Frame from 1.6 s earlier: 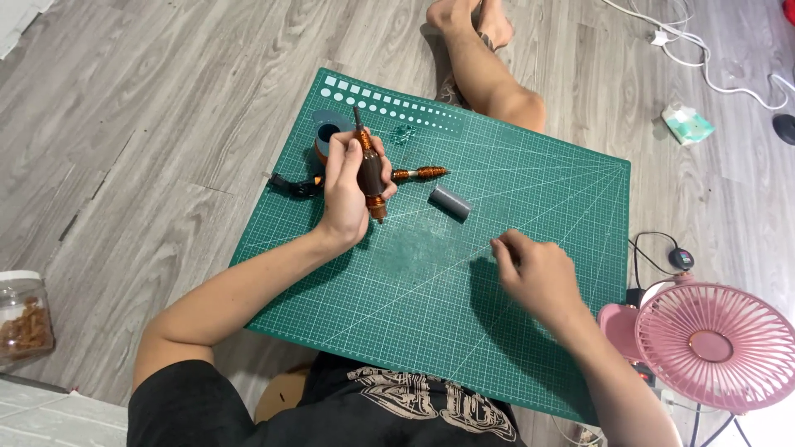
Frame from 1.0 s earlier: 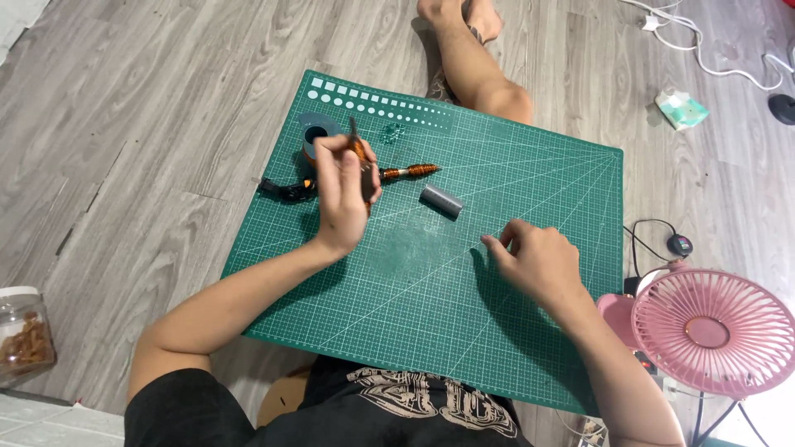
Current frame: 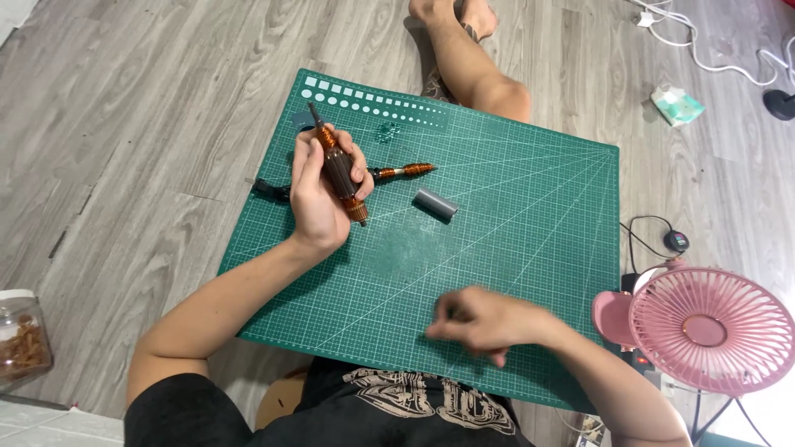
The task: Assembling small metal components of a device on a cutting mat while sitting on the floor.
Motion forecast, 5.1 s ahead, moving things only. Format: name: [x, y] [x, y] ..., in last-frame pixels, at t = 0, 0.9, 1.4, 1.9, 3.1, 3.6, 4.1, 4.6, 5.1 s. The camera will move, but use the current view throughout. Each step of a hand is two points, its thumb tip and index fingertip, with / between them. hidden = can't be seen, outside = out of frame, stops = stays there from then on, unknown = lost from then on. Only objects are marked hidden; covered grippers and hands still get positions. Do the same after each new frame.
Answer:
copper-wound motor armature: [339, 173] [327, 160] [324, 155] [327, 154] [363, 181] [408, 224] [411, 227] [420, 260] [424, 258]
left hand: [319, 139]/[330, 132] [299, 128]/[310, 128] [292, 124]/[305, 124] [300, 120]/[313, 121] [357, 150]/[364, 150] [424, 216]/[429, 216] [427, 217]/[435, 214] [436, 255]/[438, 256] [433, 263]/[446, 247]
right hand: [434, 337]/[448, 342] [552, 232]/[542, 241] [455, 270]/[453, 263] [444, 267]/[455, 284] [514, 209]/[531, 205] [440, 278]/[444, 227] [452, 258]/[434, 253] [462, 253]/[438, 255] [477, 234]/[454, 228]

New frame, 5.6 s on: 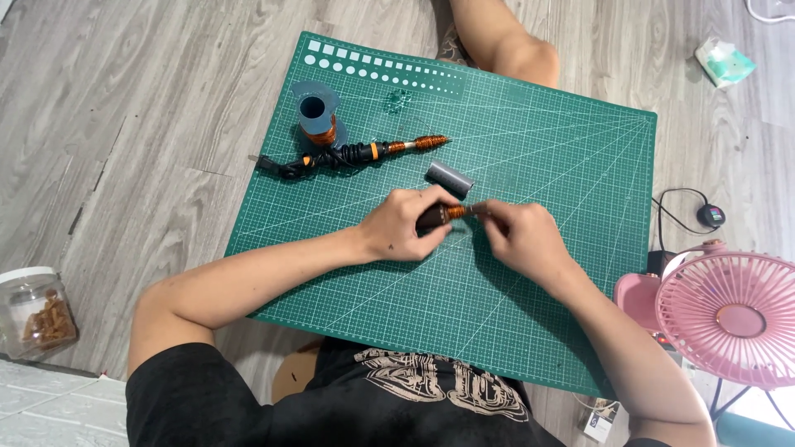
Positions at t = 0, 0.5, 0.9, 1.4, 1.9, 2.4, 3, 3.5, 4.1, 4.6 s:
copper-wound motor armature: [431, 217] [434, 236] [431, 210] [436, 230] [435, 231] [434, 214] [437, 229] [436, 235] [437, 233] [432, 214]
left hand: [447, 225]/[457, 207] [446, 239]/[460, 226] [447, 217]/[460, 194] [443, 237]/[466, 216] [447, 234]/[467, 221] [447, 220]/[460, 198] [447, 232]/[465, 217] [446, 236]/[460, 224] [453, 235]/[463, 222] [447, 214]/[458, 196]
right hand: [488, 219]/[475, 217] [482, 211]/[475, 210] [467, 229]/[459, 222] [482, 204]/[480, 203] [484, 220]/[472, 220] [464, 230]/[459, 228] [471, 218]/[469, 212] [478, 220]/[477, 218] [472, 229]/[468, 233] [462, 225]/[461, 223]

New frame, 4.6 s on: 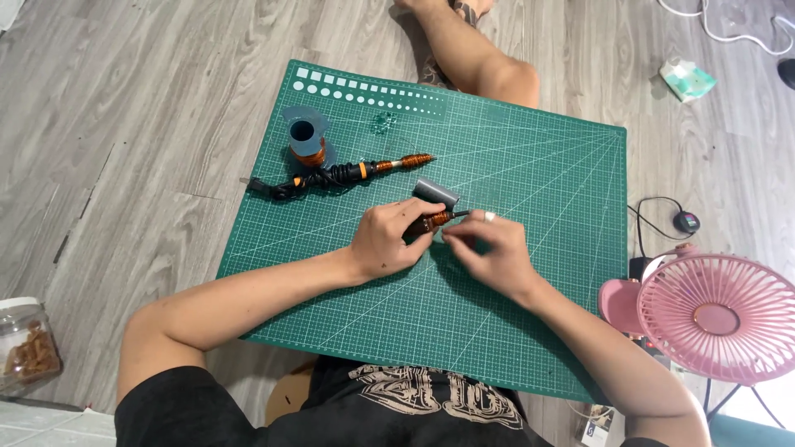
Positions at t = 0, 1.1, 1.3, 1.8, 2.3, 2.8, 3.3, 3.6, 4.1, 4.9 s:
copper-wound motor armature: [417, 227] [418, 244] [412, 214] [403, 213] [396, 201] [396, 200] [392, 197] [396, 202] [398, 207] [415, 213]
left hand: [431, 226]/[441, 209] [449, 257]/[451, 242] [441, 220]/[444, 212] [400, 173]/[414, 188] [387, 161]/[403, 177] [387, 160]/[402, 176] [379, 158]/[395, 171] [392, 162]/[404, 177] [400, 172]/[408, 190] [425, 212]/[430, 199]
right hand: [446, 237]/[445, 234] [452, 238]/[466, 233] [452, 236]/[450, 218] [419, 308]/[397, 266] [466, 262]/[474, 269] [469, 241]/[469, 240] [474, 281]/[477, 279] [506, 219]/[519, 222] [510, 196]/[520, 202] [471, 231]/[483, 190]

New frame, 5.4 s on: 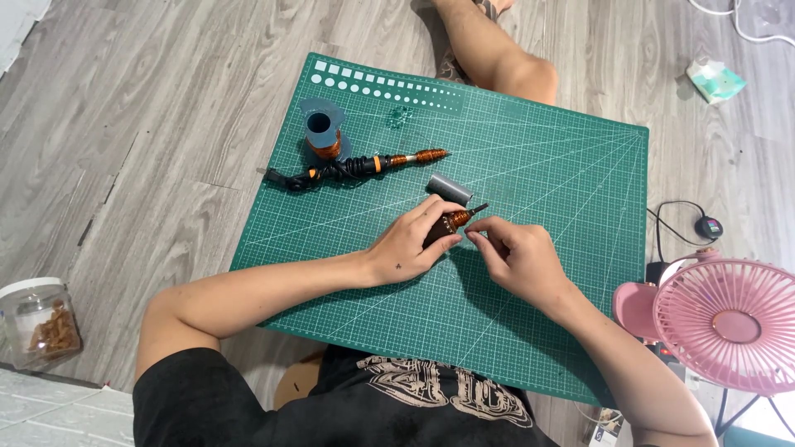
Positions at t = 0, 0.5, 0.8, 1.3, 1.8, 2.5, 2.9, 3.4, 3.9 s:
copper-wound motor armature: [440, 228] [445, 244] [442, 250] [435, 227] [438, 246] [431, 225] [437, 237] [439, 242] [430, 217]
left hand: [459, 236]/[462, 212] [463, 252]/[471, 228] [459, 256]/[475, 232] [455, 233]/[460, 212] [455, 251]/[464, 233] [453, 230]/[459, 206] [454, 241]/[463, 223] [455, 246]/[471, 229] [453, 223]/[458, 200]
right hand: [476, 234]/[471, 231] [488, 223]/[488, 223] [484, 220]/[485, 219] [479, 239]/[475, 235] [481, 222]/[482, 223] [475, 229]/[473, 224] [478, 228]/[475, 231] [476, 227]/[479, 222] [468, 242]/[460, 236]

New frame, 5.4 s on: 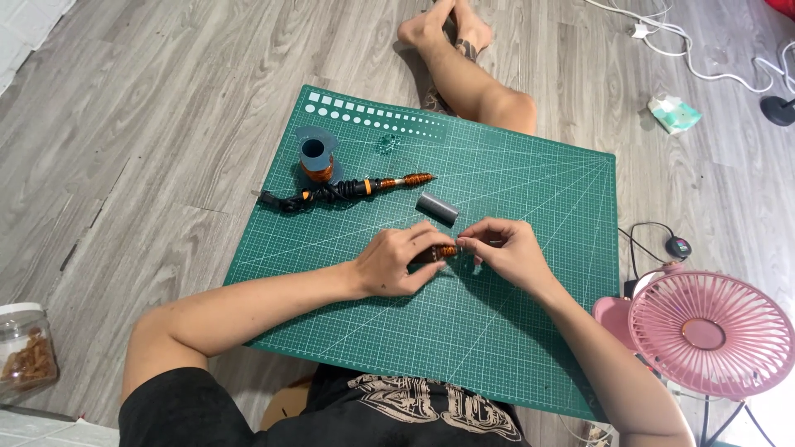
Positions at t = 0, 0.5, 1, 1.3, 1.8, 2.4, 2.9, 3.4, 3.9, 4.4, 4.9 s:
copper-wound motor armature: [422, 255] [420, 253] [422, 265] [422, 254] [410, 224] [414, 228] [416, 222] [411, 219] [409, 218] [404, 218] [399, 208]
left hand: [441, 258]/[454, 243] [439, 253]/[447, 238] [435, 268]/[443, 255] [439, 261]/[453, 243] [431, 226]/[433, 202] [418, 207]/[436, 205] [422, 210]/[436, 197] [424, 214]/[429, 198] [418, 210]/[420, 196] [408, 200]/[408, 190] [403, 192]/[399, 181]
right hand: [463, 244]/[462, 239] [456, 245]/[453, 245] [454, 255]/[452, 254] [458, 246]/[459, 239] [444, 257]/[436, 229] [454, 253]/[445, 231] [459, 249]/[450, 232] [439, 281]/[435, 261] [425, 305]/[414, 273] [423, 281]/[420, 278] [464, 265]/[464, 265]

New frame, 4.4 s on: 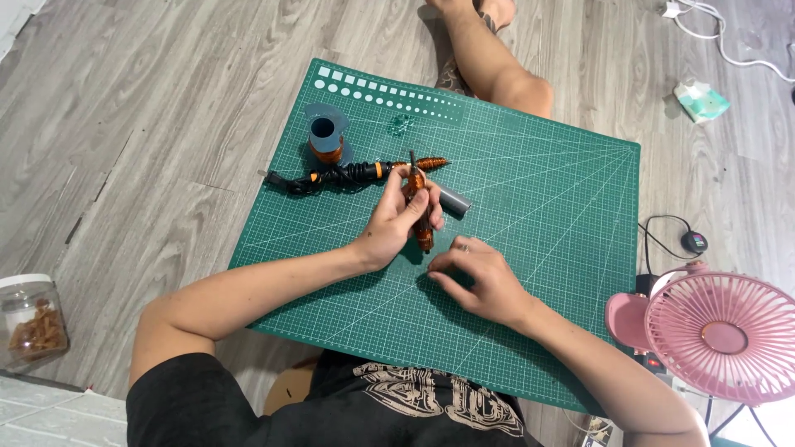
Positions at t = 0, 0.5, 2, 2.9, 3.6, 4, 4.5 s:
copper-wound motor armature: [419, 207] [413, 197] [392, 173] [394, 178] [416, 195] [440, 224] [444, 231]
left hand: [424, 189]/[424, 177] [419, 180]/[415, 168] [384, 144]/[383, 141] [393, 158]/[389, 147] [432, 189]/[428, 172] [468, 233]/[462, 205] [461, 241]/[469, 212]
right hand: [435, 273]/[432, 270] [480, 259]/[480, 259] [461, 265]/[457, 267] [480, 274]/[488, 277] [539, 223]/[553, 214] [479, 257]/[487, 213] [482, 245]/[477, 240]

